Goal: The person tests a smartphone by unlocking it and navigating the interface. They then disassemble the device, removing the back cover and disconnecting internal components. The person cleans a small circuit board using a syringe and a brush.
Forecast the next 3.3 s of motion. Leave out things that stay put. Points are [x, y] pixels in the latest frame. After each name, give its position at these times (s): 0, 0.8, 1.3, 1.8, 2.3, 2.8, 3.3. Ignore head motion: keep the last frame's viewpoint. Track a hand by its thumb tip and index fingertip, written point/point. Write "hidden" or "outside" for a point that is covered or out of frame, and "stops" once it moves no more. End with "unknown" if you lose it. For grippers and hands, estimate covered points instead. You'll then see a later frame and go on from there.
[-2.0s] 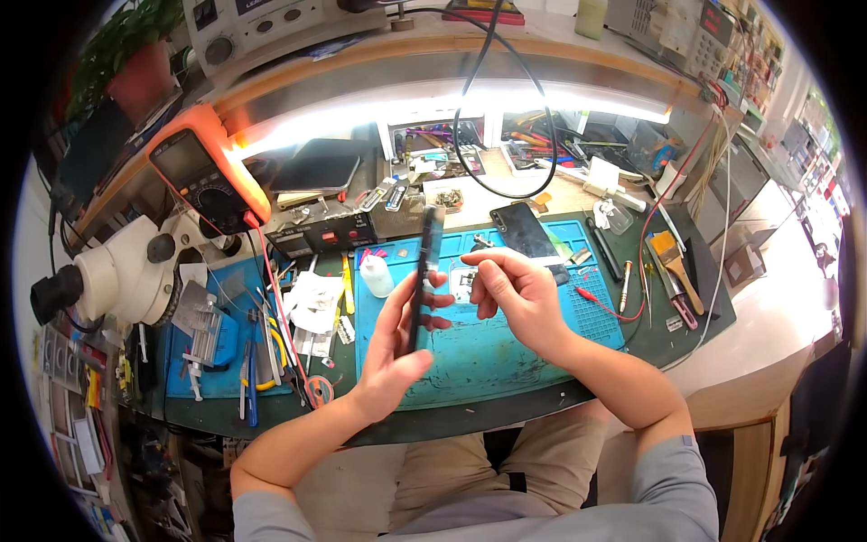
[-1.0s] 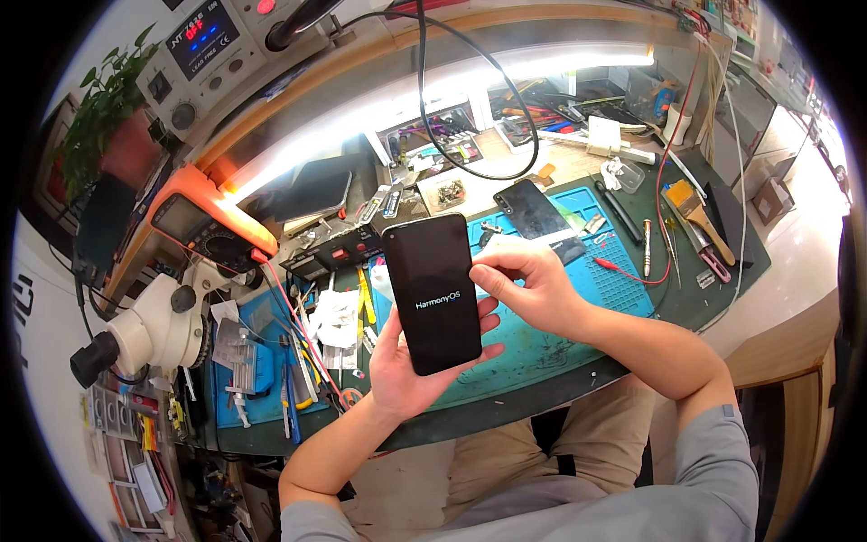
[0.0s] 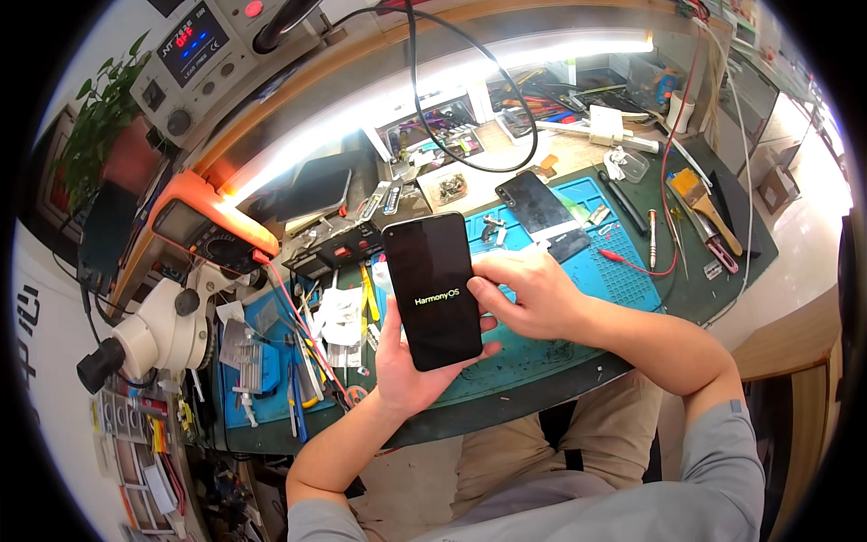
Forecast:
left hand: [383, 294]/[463, 280] [383, 294]/[464, 280] [379, 293]/[459, 279] [376, 295]/[460, 282] [377, 292]/[459, 282] [374, 290]/[455, 275] [369, 293]/[448, 271]
right hand: [473, 285]/[476, 283] [477, 284]/[478, 283] [486, 259]/[474, 252] outside outside [500, 209]/[494, 210] [473, 284]/[470, 286]

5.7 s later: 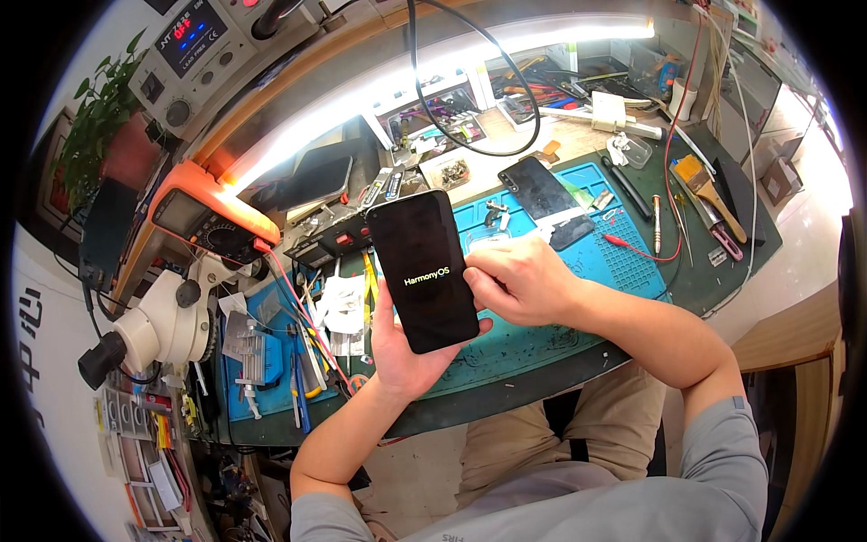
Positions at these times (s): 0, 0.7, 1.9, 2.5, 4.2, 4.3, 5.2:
right hand: [470, 277]/[489, 284] [470, 278]/[488, 283] [471, 276]/[490, 284] [471, 276]/[490, 284] [469, 276]/[490, 283] [470, 276]/[490, 283] [491, 226]/[480, 235]

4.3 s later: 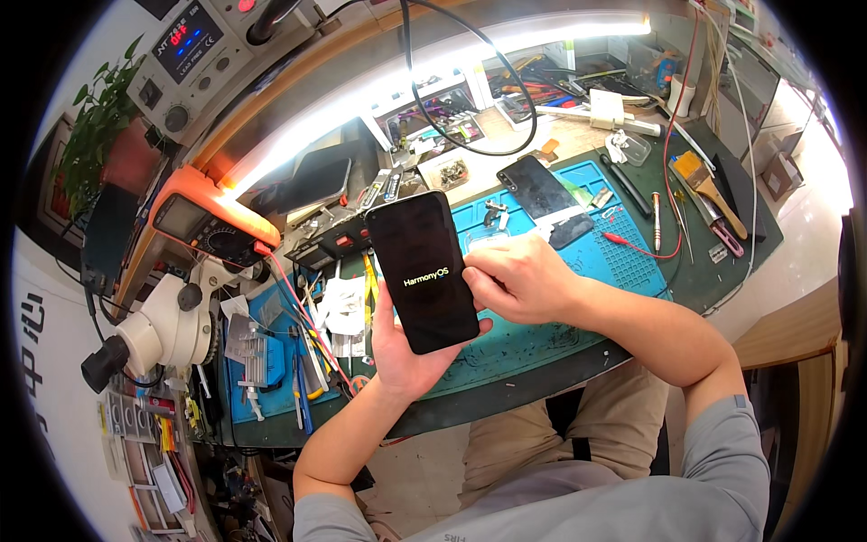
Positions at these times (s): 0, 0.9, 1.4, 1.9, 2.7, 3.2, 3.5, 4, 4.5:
right hand: [469, 276]/[490, 283] [489, 226]/[479, 235] [469, 256]/[472, 259] [456, 288]/[481, 291] [457, 292]/[472, 289] [453, 288]/[472, 280] [454, 298]/[465, 282] [453, 302]/[478, 293] [454, 303]/[480, 292]

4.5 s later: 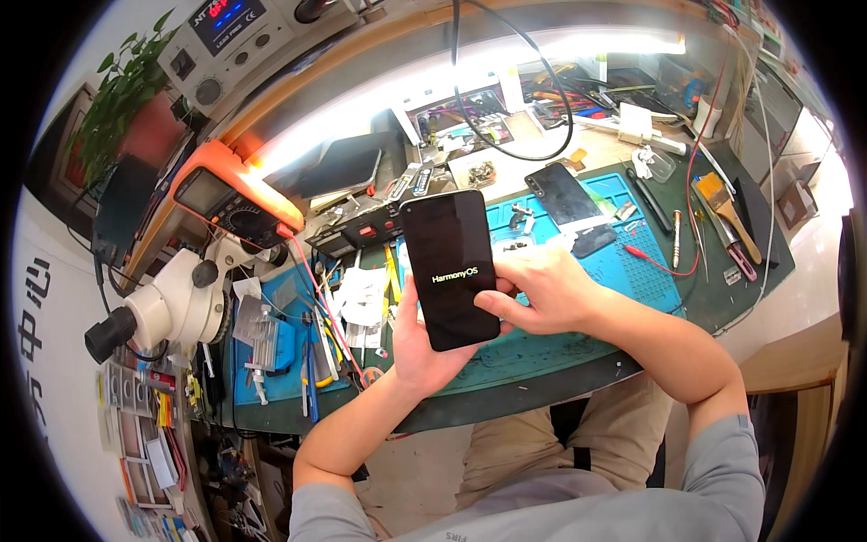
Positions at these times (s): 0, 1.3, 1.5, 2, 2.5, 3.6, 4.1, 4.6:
black HarmonyOS smartphone: [451, 271] [470, 262] [471, 262] [468, 263] [466, 266] [450, 271] [428, 262] [430, 263]
left hand: [400, 272]/[476, 257] [421, 267]/[488, 253] [421, 267]/[488, 250] [420, 267]/[488, 253] [413, 269]/[486, 255] [394, 271]/[477, 257] [377, 268]/[458, 242] [377, 270]/[463, 244]
right hand: [477, 302]/[502, 293] [496, 293]/[507, 281] [494, 292]/[507, 281] [494, 294]/[506, 280] [492, 296]/[499, 285] [477, 305]/[491, 288] [480, 319]/[461, 253] [481, 318]/[463, 258]

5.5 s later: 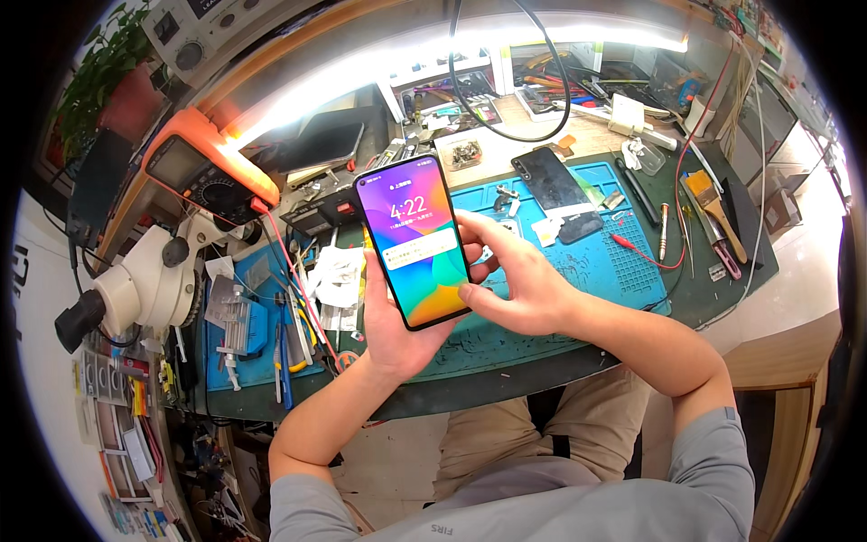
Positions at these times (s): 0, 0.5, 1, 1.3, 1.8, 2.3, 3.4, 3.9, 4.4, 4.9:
black HarmonyOS smartphone: [415, 243] [444, 258] [416, 243] [410, 243] [398, 238] [390, 235] [418, 242] [400, 237] [396, 235] [408, 240]
left hand: [360, 246]/[448, 228] [386, 255]/[475, 247] [364, 251]/[437, 225] [362, 250]/[432, 223] [346, 249]/[414, 223] [339, 245]/[417, 213] [363, 249]/[443, 225] [350, 246]/[427, 221] [345, 244]/[416, 213] [355, 247]/[436, 218]
right hand: [467, 291]/[451, 215] [489, 220]/[518, 143] [450, 311]/[420, 268] [449, 310]/[427, 254] [445, 340]/[422, 290] [461, 291]/[455, 231] [451, 312]/[424, 260] [448, 329]/[424, 279] [457, 308]/[454, 253] [462, 288]/[459, 218]

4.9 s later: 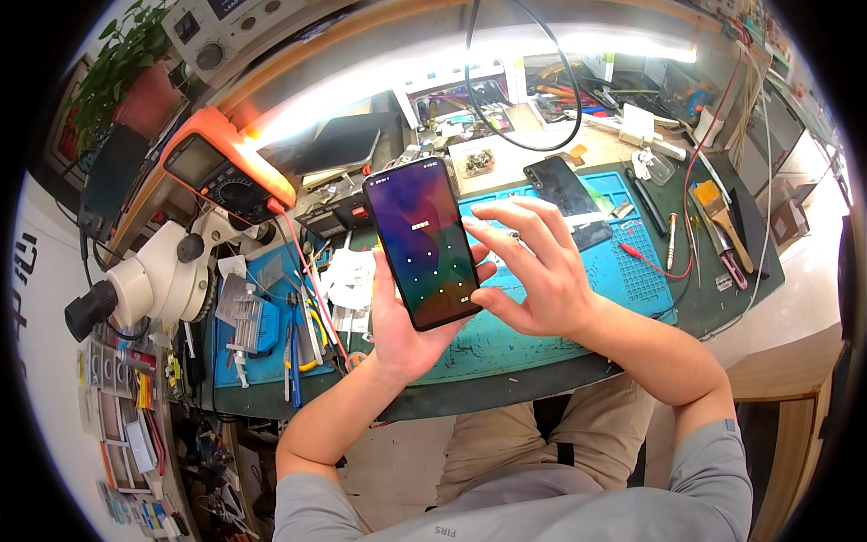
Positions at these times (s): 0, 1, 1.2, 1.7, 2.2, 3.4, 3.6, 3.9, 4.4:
black HarmonyOS smartphone: [423, 244] [448, 253] [448, 252] [411, 240] [412, 239] [416, 241] [411, 238] stops
left hand: [371, 249]/[450, 223] [395, 254]/[464, 235] [395, 254]/[464, 233] [362, 247]/[434, 223] [362, 246]/[436, 220] [368, 245]/[440, 220] [360, 246]/[438, 219] stops
right hand: [474, 292]/[474, 223] [465, 323]/[439, 268] [463, 325]/[440, 269] [463, 332]/[451, 286] [472, 309]/[466, 257] [466, 306]/[455, 254] [465, 318]/[453, 269] [465, 320]/[456, 276] unknown

